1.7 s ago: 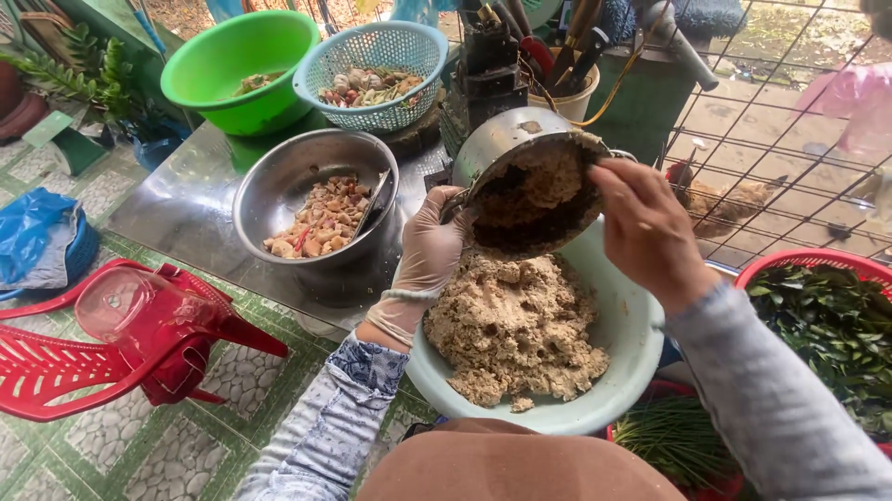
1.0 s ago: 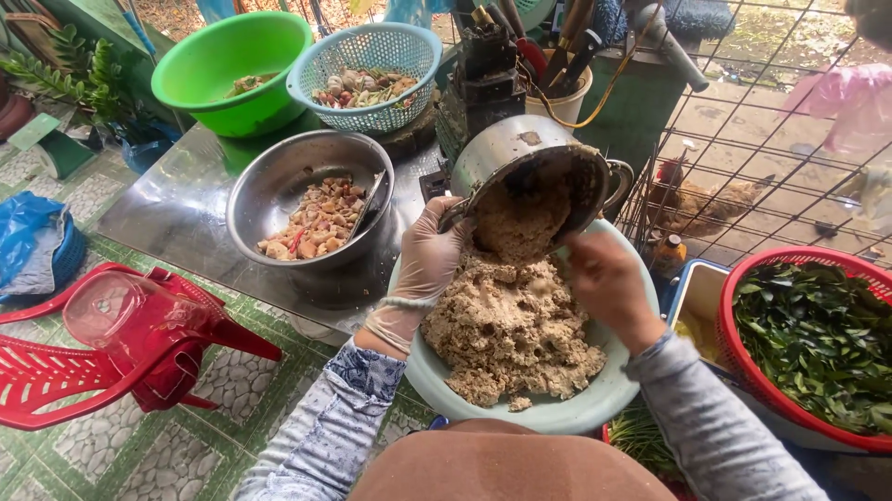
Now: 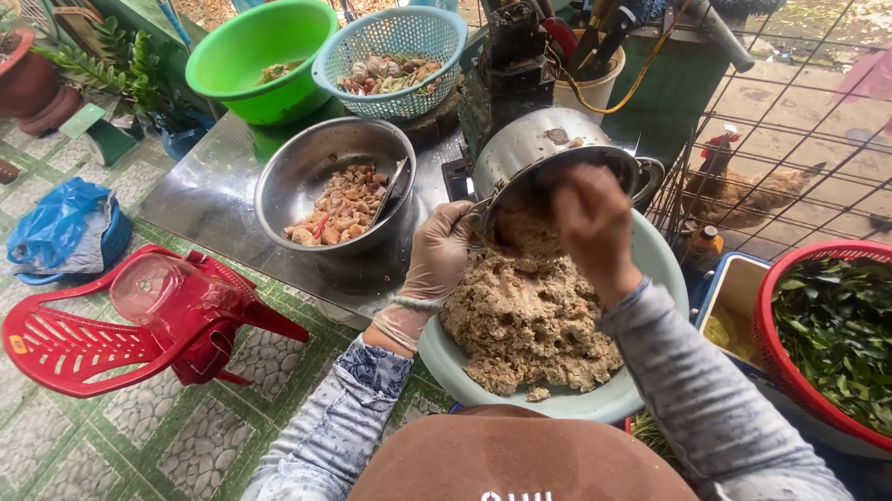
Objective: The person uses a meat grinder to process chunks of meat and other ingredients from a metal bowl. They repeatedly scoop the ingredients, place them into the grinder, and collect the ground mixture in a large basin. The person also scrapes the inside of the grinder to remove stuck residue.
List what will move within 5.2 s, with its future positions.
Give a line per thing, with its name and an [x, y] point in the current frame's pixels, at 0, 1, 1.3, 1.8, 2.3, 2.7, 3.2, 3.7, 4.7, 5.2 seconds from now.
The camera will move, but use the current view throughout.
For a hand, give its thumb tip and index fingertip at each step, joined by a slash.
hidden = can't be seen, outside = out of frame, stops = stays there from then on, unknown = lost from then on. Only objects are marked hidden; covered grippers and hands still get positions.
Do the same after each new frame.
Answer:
steel grinder pot with two handles: [552, 181] [547, 154] stops
batch of ground meat paste: [527, 225] [514, 226] [525, 197] [520, 189] [517, 194] [517, 200] [515, 196] [517, 194] [527, 195] [505, 197]
left hand: [477, 217]/[478, 204] [463, 182]/[466, 173] [463, 177]/[465, 167] stops
right hand: [560, 191]/[545, 196] [534, 204]/[529, 201] [617, 142]/[608, 130] [567, 249]/[558, 236] [558, 163]/[558, 152] [540, 176]/[538, 162] [527, 113]/[531, 95] [570, 132]/[561, 120] [567, 142]/[560, 118] [508, 189]/[499, 164]

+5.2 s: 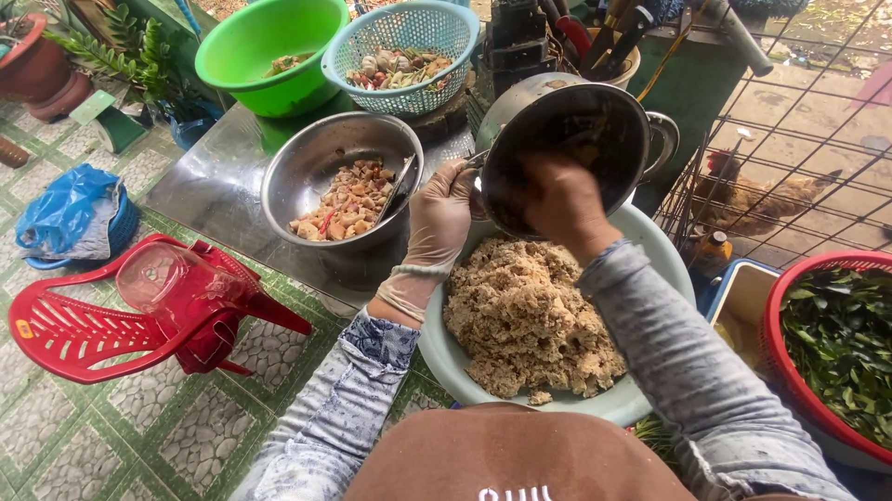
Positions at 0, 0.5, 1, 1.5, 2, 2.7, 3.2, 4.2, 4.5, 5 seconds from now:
batch of ground meat paste: [519, 198] [522, 201] [531, 202] [515, 217] [545, 226] [552, 222] [546, 216] [577, 286] hidden hidden
right hand: [522, 189]/[514, 163] [536, 204]/[531, 193] [561, 176]/[568, 160] [491, 176]/[488, 169] [541, 228]/[533, 217] [576, 176]/[580, 170] [566, 204]/[555, 188] [553, 197]/[548, 186] [505, 210]/[500, 199] [568, 278]/[562, 276]

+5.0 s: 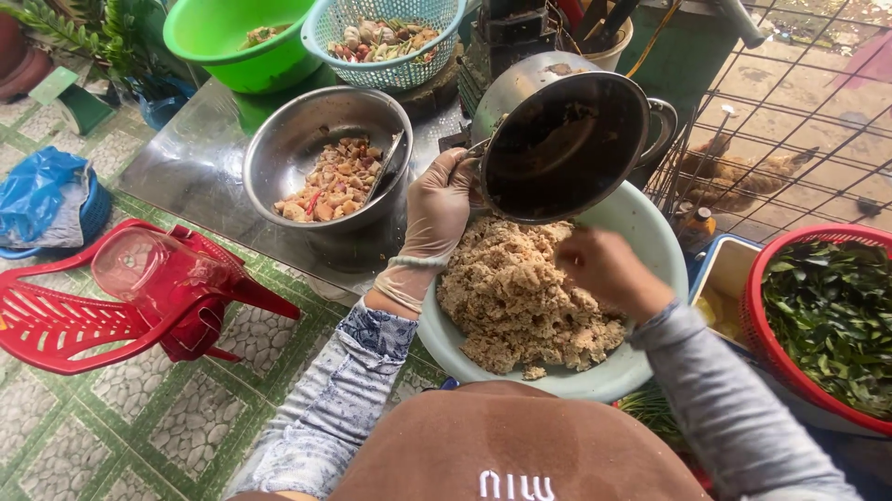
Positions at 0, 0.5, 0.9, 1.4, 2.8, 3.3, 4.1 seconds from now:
steel grinder pot with two handles: [560, 138] [566, 138] [560, 131] [563, 133] [566, 134] [551, 78] [497, 3]
left hand: [477, 163]/[477, 152] [479, 167]/[477, 153] [473, 156]/[474, 145] [470, 146]/[475, 135] [473, 152]/[476, 141] [450, 97]/[443, 94] outside/[421, 23]
right hand: [561, 258]/[556, 257] [511, 194]/[508, 184] [532, 206]/[511, 190] [607, 208]/[604, 193] [510, 207]/[514, 200] [602, 274]/[604, 274] [586, 251]/[590, 241]

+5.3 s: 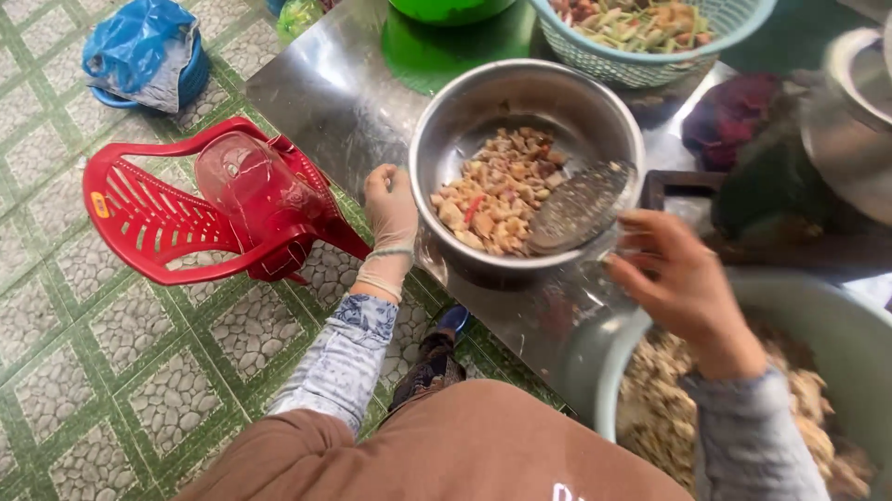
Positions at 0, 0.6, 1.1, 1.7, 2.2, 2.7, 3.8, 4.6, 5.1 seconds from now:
round metal lid: [578, 207] [578, 207] [578, 207] [578, 207] [578, 207] [554, 235] outside outside outside
handful of raw meat chunks: hidden [485, 220] [481, 211] [611, 89] outside outside outside outside hidden
left hand: [406, 171]/[401, 169] [434, 150]/[442, 148] [436, 146]/[444, 144] [428, 123]/[415, 108] [558, 155]/[562, 147] [560, 185]/[569, 188] outside outside outside
right hand: [613, 266]/[623, 221] [462, 224]/[479, 181] [476, 184]/[467, 176] [635, 65]/[607, 52] outside outside outside outside [810, 419]/[817, 412]

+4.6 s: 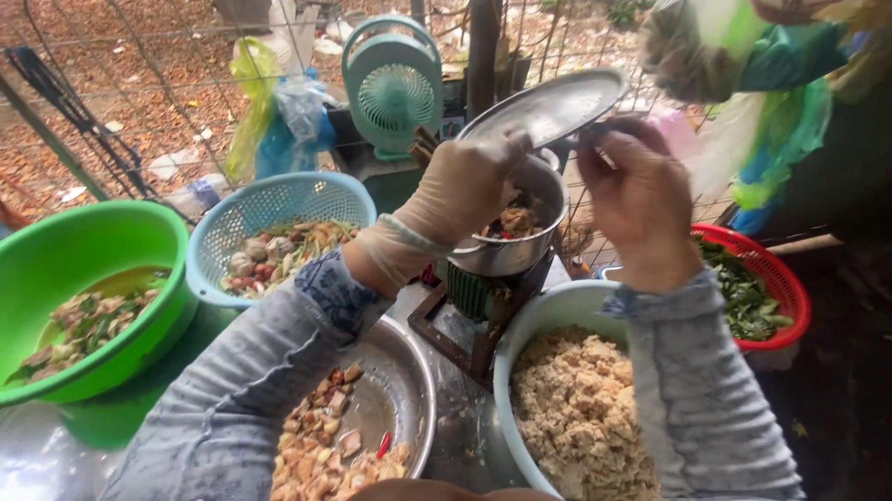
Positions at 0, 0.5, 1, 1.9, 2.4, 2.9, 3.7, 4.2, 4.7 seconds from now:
round metal lid: [544, 111] [505, 207] [511, 205] [546, 208] [554, 222] [557, 222] [554, 220] [534, 214] [512, 208]
left hand: [517, 157]/[526, 146] [494, 238]/[502, 230] [499, 255]/[506, 251] [429, 232]/[433, 230] [444, 236]/[460, 238] [454, 205]/[459, 204] [434, 232]/[440, 224] [604, 456]/[611, 431] [540, 424]/[549, 415]
right hand: [615, 135]/[617, 127] [632, 400]/[629, 391] [612, 231]/[614, 219] [564, 239]/[526, 198] [583, 252]/[543, 203] [582, 252]/[540, 205] [567, 250]/[533, 207] unknown

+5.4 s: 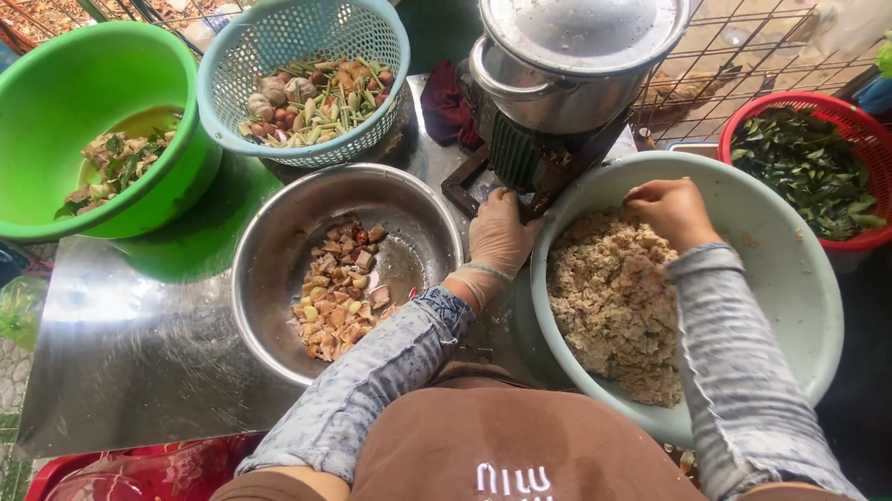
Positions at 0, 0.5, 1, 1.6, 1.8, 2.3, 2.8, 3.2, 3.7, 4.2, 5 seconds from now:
round metal lid: [585, 19] [585, 19] [585, 19] [585, 19] [585, 19] [585, 19] [585, 19] [585, 19] [585, 19] [585, 19] outside
stainless steel mixing bowl: [348, 274] [348, 274] [348, 274] [377, 282] [370, 279] [354, 295] stops
handful of raw meat chunks: [337, 299] [337, 299] [337, 299] [328, 352] [323, 365] [361, 340] [335, 324] [328, 299] [345, 290] [480, 278] [814, 63]
left hand: [543, 221]/[509, 195] [527, 227]/[509, 203] [334, 243]/[303, 231] [278, 325]/[276, 311] [284, 317]/[274, 309] [384, 302]/[367, 314] [379, 280]/[379, 282] [326, 253]/[331, 241] [306, 250]/[320, 243] [369, 129]/[370, 111] [569, 35]/outside

